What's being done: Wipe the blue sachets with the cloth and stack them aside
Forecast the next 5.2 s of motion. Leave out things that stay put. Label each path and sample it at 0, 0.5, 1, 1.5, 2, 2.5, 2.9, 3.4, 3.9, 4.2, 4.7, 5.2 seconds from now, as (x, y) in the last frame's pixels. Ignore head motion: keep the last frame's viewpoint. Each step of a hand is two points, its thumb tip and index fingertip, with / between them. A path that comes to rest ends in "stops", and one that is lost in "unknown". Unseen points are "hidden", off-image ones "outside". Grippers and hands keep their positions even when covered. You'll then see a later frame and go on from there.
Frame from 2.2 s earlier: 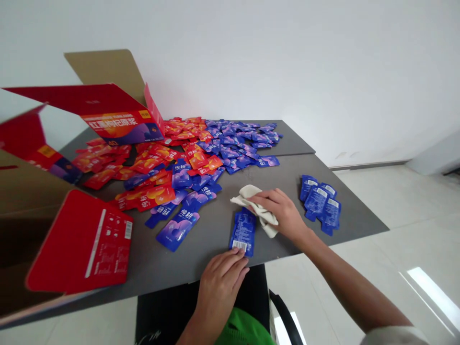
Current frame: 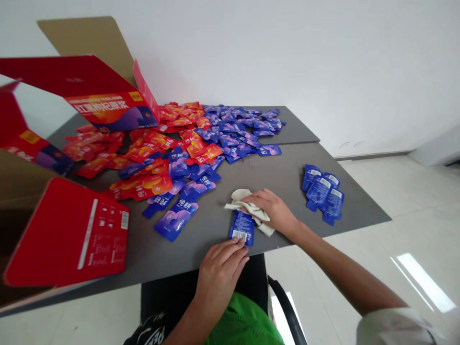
white cloth: (247, 206) (243, 229) (276, 208) (282, 213) (284, 213) (263, 210) (246, 192) (241, 195) (239, 204) (238, 232) (242, 218) (246, 201)
blue sachet: (242, 226) (246, 225) (249, 224) (247, 224) (247, 212) (240, 222) stops
left hand: (246, 256)/(250, 250) (245, 256)/(250, 252) (246, 215)/(243, 202) (246, 207)/(243, 196) (239, 215)/(254, 214) (248, 263)/(250, 246) (241, 257)/(248, 247) stops
right hand: (248, 211)/(241, 202) (243, 234)/(235, 224) (276, 203)/(273, 196) (283, 209)/(280, 202) (287, 207)/(284, 201) (261, 211)/(255, 201) (249, 198)/(240, 189) (246, 204)/(237, 195) (243, 212)/(234, 203) (246, 236)/(232, 229) (248, 224)/(235, 214) (247, 208)/(238, 194)

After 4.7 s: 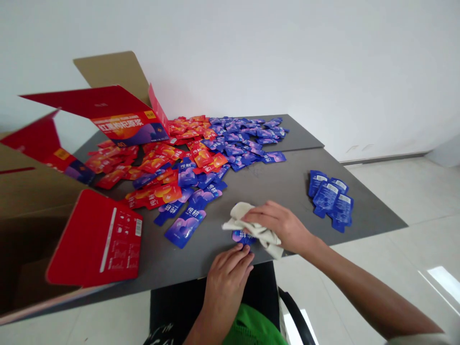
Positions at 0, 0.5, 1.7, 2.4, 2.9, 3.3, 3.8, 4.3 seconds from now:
white cloth: (248, 225) (252, 208) (247, 231) (246, 244) (246, 242) (248, 200) (247, 223) (286, 215)
blue sachet: (243, 236) (243, 236) (243, 236) (243, 236) (243, 236) (243, 236) (243, 236) (249, 223)
left hand: (250, 264)/(255, 256) (250, 263)/(255, 257) (250, 264)/(255, 257) (249, 263)/(254, 258) (249, 263)/(255, 258) (249, 263)/(255, 257) (249, 263)/(255, 257) (254, 240)/(245, 218)
right hand: (254, 231)/(242, 221) (253, 214)/(244, 201) (253, 236)/(239, 225) (248, 247)/(237, 239) (253, 246)/(239, 237) (248, 204)/(243, 197) (247, 230)/(240, 219) (286, 210)/(284, 202)

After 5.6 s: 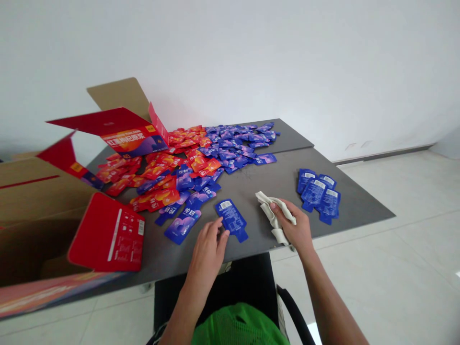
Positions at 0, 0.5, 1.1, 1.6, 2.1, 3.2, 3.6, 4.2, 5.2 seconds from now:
white cloth: (273, 213) (250, 201) (237, 206) (229, 199) (232, 194) (234, 194) (232, 223) (233, 229) (271, 214)
left hand: (226, 232)/(224, 219) (252, 252)/(249, 232) (235, 256)/(236, 244) (238, 257)/(237, 244) (238, 256)/(236, 244) (236, 254)/(236, 244) (237, 256)/(237, 244) (236, 255)/(237, 243) (236, 227)/(221, 206)
right hand: (273, 207)/(272, 203) (247, 195)/(245, 192) (237, 211)/(233, 202) (230, 204)/(223, 194) (232, 198)/(227, 191) (234, 198)/(228, 190) (231, 226)/(224, 219) (235, 236)/(225, 227) (271, 205)/(269, 202)

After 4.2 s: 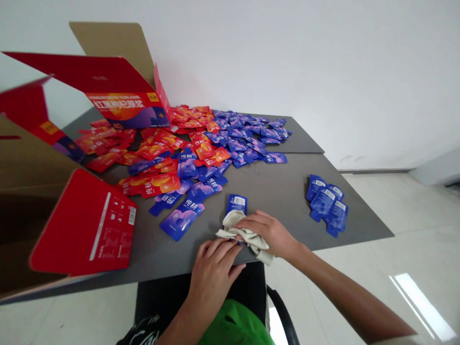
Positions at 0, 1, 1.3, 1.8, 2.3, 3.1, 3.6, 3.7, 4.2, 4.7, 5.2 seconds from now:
white cloth: (242, 232) (284, 220) (283, 227) (292, 263) (303, 282) (305, 272) (303, 264) (305, 264) (306, 261) (310, 260) (306, 268)
blue sachet: (236, 206) (240, 212) (245, 208) (250, 196) (348, 191) (320, 201) stops
left hand: (240, 259)/(243, 247) (242, 227)/(227, 203) (239, 220)/(233, 218) (250, 199)/(244, 208) (346, 183)/(344, 190) (295, 175)/(287, 183) (259, 162)/(255, 155) (256, 161)/(252, 153) (259, 157)/(257, 149) (264, 157)/(261, 149) (264, 156)/(259, 149)
right hand: (244, 240)/(234, 228) (287, 212)/(282, 206) (284, 219)/(278, 212) (292, 265)/(277, 253) (308, 290)/(282, 274) (314, 292)/(287, 280) (314, 289)/(285, 275) (315, 289)/(287, 275) (316, 287)/(290, 276) (314, 284)/(289, 278) (316, 291)/(289, 276)

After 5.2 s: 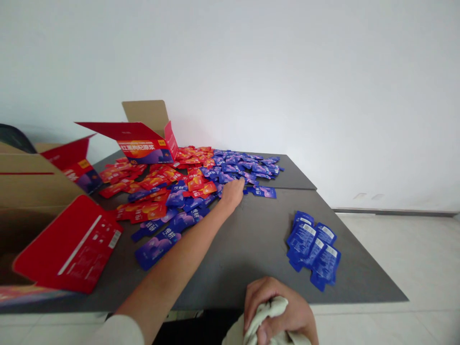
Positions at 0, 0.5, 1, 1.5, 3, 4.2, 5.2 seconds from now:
white cloth: (262, 321) (254, 340) (256, 276) (233, 240) (221, 248) (241, 228) (235, 231)
blue sachet: (241, 182) (233, 243) (217, 256) (208, 255) stops
left hand: (246, 190)/(243, 184) (225, 258)/(243, 251) (211, 297)/(219, 281) (214, 311)/(218, 280) (216, 302)/(216, 280) stops
right hand: outside/(244, 331) outside/(245, 337) (256, 258)/(251, 251) (234, 242)/(229, 231) (225, 253)/(218, 241) (246, 231)/(239, 220) (239, 239)/(231, 225)

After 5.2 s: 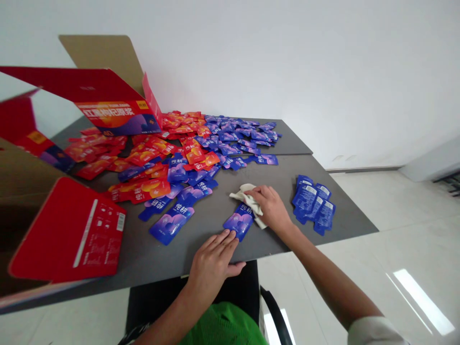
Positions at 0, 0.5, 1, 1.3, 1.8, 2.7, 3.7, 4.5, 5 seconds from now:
white cloth: (248, 199) (243, 207) (232, 223) (258, 195) (245, 202) (285, 201) (286, 216) (242, 229) (243, 217)
blue sachet: (239, 221) (239, 221) (239, 221) (239, 221) (239, 221) (249, 215) (254, 202) (243, 207) (243, 207)
left hand: (240, 258)/(240, 243) (240, 258)/(240, 243) (239, 258)/(239, 245) (239, 258)/(240, 243) (239, 257)/(240, 242) (250, 226)/(247, 222) (262, 201)/(263, 203) (252, 261)/(255, 248) (252, 259)/(254, 247)
right hand: (253, 205)/(244, 194) (248, 211)/(239, 201) (235, 227)/(226, 217) (260, 197)/(253, 184) (251, 206)/(243, 194) (287, 198)/(286, 187) (291, 210)/(288, 204) (246, 230)/(237, 223) (246, 221)/(238, 211)

